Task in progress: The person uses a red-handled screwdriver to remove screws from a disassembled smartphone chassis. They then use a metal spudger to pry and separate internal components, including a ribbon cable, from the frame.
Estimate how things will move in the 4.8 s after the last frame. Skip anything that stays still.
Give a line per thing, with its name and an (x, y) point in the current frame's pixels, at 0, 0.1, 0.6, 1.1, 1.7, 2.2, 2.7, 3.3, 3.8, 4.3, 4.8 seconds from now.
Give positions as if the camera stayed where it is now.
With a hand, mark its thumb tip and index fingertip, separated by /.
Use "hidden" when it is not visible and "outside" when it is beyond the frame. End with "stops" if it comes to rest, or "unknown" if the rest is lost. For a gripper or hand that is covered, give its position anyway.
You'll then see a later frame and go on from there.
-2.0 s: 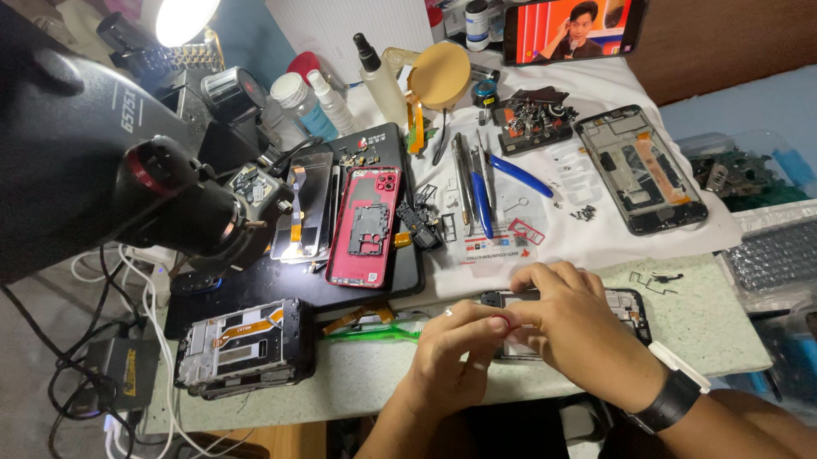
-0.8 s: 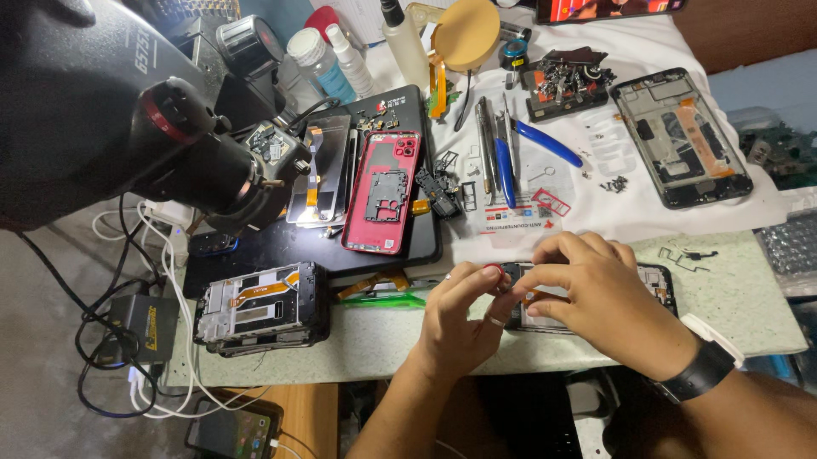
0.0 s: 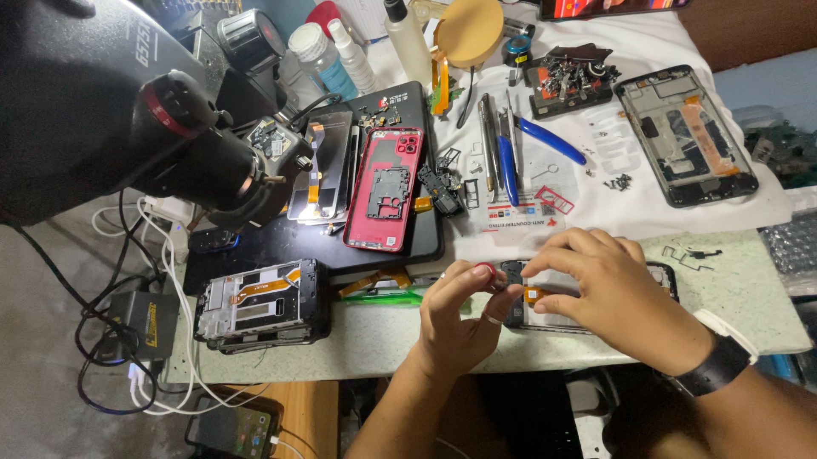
red-capped precision screwdriver: (493, 279) (491, 277) (470, 258) (459, 263) (461, 261) (464, 262) (466, 260) (463, 260) (467, 262) (472, 260) (474, 261)
left hand: (519, 290)/(482, 267) (516, 288)/(479, 265) (491, 272)/(453, 241) (475, 265)/(437, 229) (481, 269)/(444, 233) (484, 272)/(447, 237) (488, 275)/(451, 239) (485, 274)/(449, 241) (489, 276)/(452, 243) (492, 274)/(458, 241) (494, 275)/(464, 241)
right hand: (533, 311)/(526, 272) (540, 323)/(529, 260) (533, 339)/(522, 249) (533, 312)/(528, 253) (520, 266)/(525, 264) (516, 262)/(529, 258) (534, 247)/(540, 251) (518, 263)/(530, 261) (551, 203)/(554, 204) (597, 185)/(602, 189) (572, 189)/(572, 191)

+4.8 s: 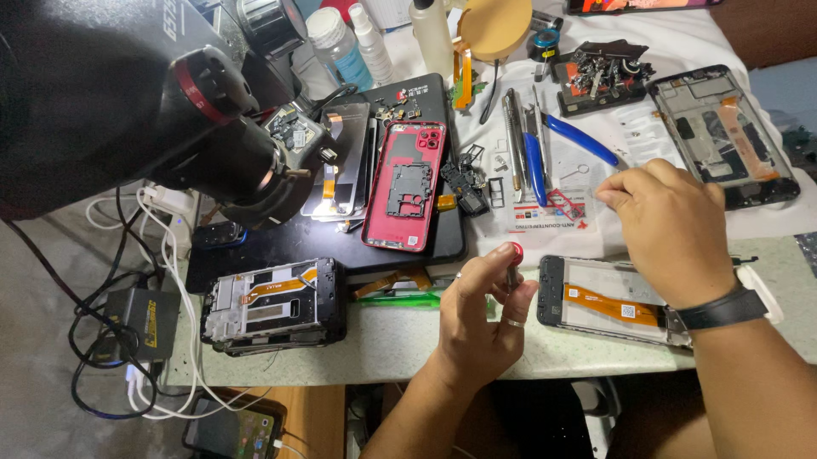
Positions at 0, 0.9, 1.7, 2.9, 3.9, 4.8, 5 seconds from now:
red-capped precision screwdriver: (512, 269) (512, 269) (490, 274) (507, 298) (510, 300) (512, 313) (519, 315)
left hand: (531, 283)/(505, 248) (529, 281)/(505, 247) (511, 273)/(504, 254) (513, 306)/(486, 292) (514, 306)/(490, 300) (521, 317)/(500, 307) (524, 320)/(513, 312)
right hand: (607, 195)/(605, 197) (619, 191)/(611, 197) (569, 346)/(565, 248) (570, 345)/(551, 268) stops

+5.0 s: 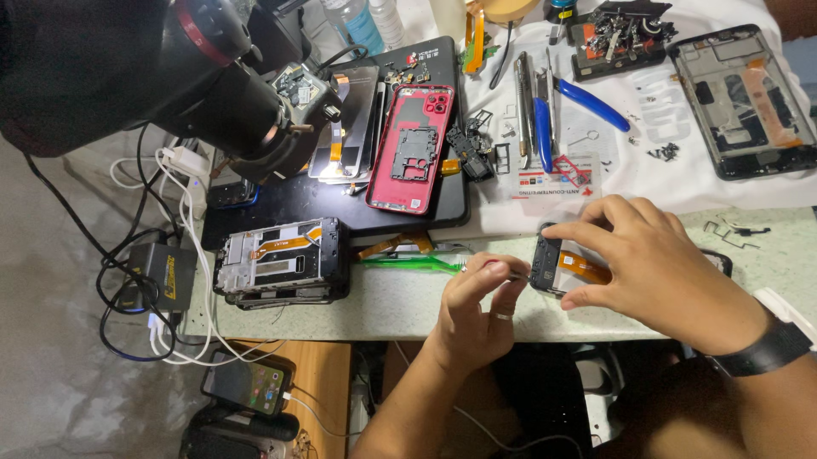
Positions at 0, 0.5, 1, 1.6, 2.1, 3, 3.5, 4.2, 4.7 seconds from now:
red-capped precision screwdriver: (511, 272) (559, 264) (548, 243) (554, 265) (537, 251) (539, 250) (543, 252) (530, 249) (529, 249)
left hand: (518, 280)/(502, 265) (541, 287)/(572, 264) (549, 266)/(549, 244) (565, 274)/(564, 255) (544, 263)/(537, 239) (556, 269)/(544, 234) (549, 272)/(542, 240) (550, 267)/(531, 237) (552, 269)/(530, 239)
right hand: (567, 308)/(551, 233) (545, 286)/(555, 272) (543, 290)/(538, 273) (545, 286)/(553, 273) (541, 287)/(550, 275) (546, 288)/(552, 267) (549, 289)/(553, 268) (551, 285)/(549, 262) (552, 286)/(547, 264)

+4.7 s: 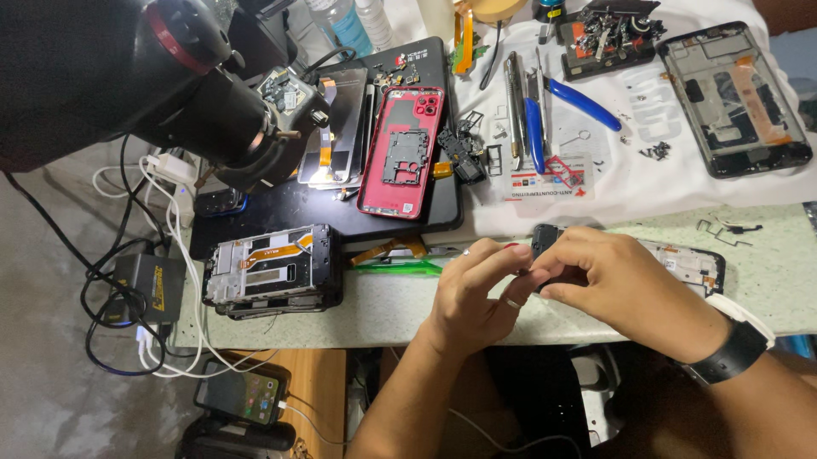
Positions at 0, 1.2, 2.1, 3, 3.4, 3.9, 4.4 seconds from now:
red-capped precision screwdriver: (518, 258) (522, 260) (503, 260) (538, 267) (562, 271) (568, 255) (558, 264)
left hand: (542, 276)/(518, 248) (543, 277)/(522, 251) (530, 269)/(488, 240) (557, 291)/(539, 259) (559, 293)/(563, 264) (569, 276)/(572, 258) (560, 293)/(565, 261)
right hand: (544, 292)/(538, 270) (544, 293)/(541, 272) (544, 298)/(527, 269) (561, 292)/(557, 269) (561, 296)/(559, 274) (561, 295)/(558, 258) (557, 295)/(558, 271)

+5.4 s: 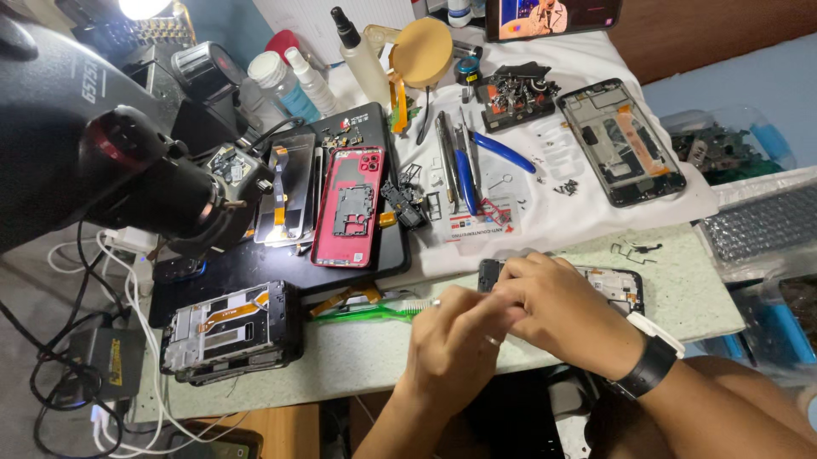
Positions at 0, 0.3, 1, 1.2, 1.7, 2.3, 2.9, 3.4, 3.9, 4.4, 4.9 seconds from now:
red-capped precision screwdriver: (508, 310) (512, 316) (502, 305) (491, 306) (405, 303) (418, 303) (434, 298) (434, 306) (436, 310) (442, 313) (444, 316)
left hand: (509, 312)/(505, 284) (510, 317)/(506, 295) (498, 320)/(502, 293) (504, 314)/(488, 292) (424, 305)/(364, 301) (447, 303)/(395, 300) (449, 303)/(413, 295) (453, 308)/(413, 307) (455, 309)/(416, 310) (465, 310)/(423, 310) (467, 313)/(435, 314)
right hand: (508, 321)/(505, 313) (501, 324)/(497, 307) (504, 322)/(498, 302) (499, 326)/(495, 303) (497, 289)/(499, 284) (521, 200)/(520, 200) (512, 340)/(509, 260) stops

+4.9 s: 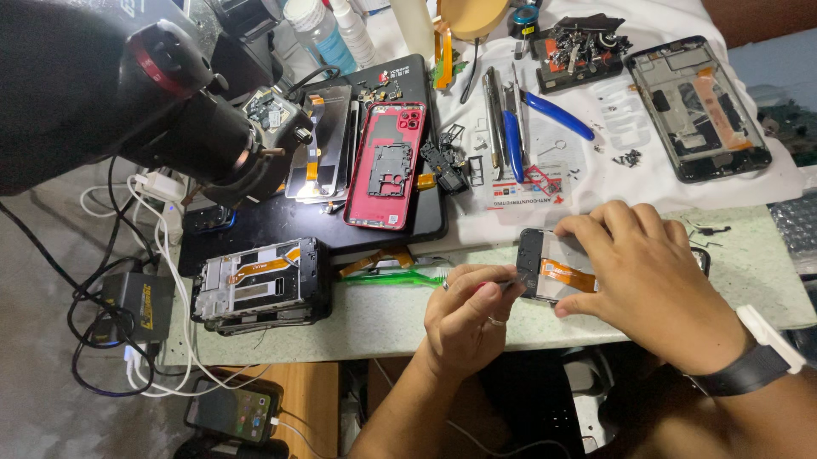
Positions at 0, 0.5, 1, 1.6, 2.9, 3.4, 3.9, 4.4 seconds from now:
red-capped precision screwdriver: (498, 287) (511, 279) (528, 251) (476, 250) (500, 249) (445, 249) (506, 297) (483, 266)
smartphone chassis with orange ribbon cable: (611, 274) (611, 274) (612, 276) (609, 276) (609, 275) (605, 283) (558, 270) (511, 273)
left hand: (519, 286)/(493, 283) (524, 288)/(517, 274) (543, 272)/(524, 240) (504, 260)/(454, 235) (523, 260)/(484, 230) (472, 274)/(426, 224) (544, 320)/(528, 277) (518, 294)/(504, 254)
right hand: (558, 312)/(566, 228) (559, 313)/(568, 228) (559, 316)/(564, 232) (559, 316)/(563, 232) (560, 315)/(564, 231) (556, 310)/(565, 227) (526, 265)/(569, 188) (595, 163)/(549, 156)

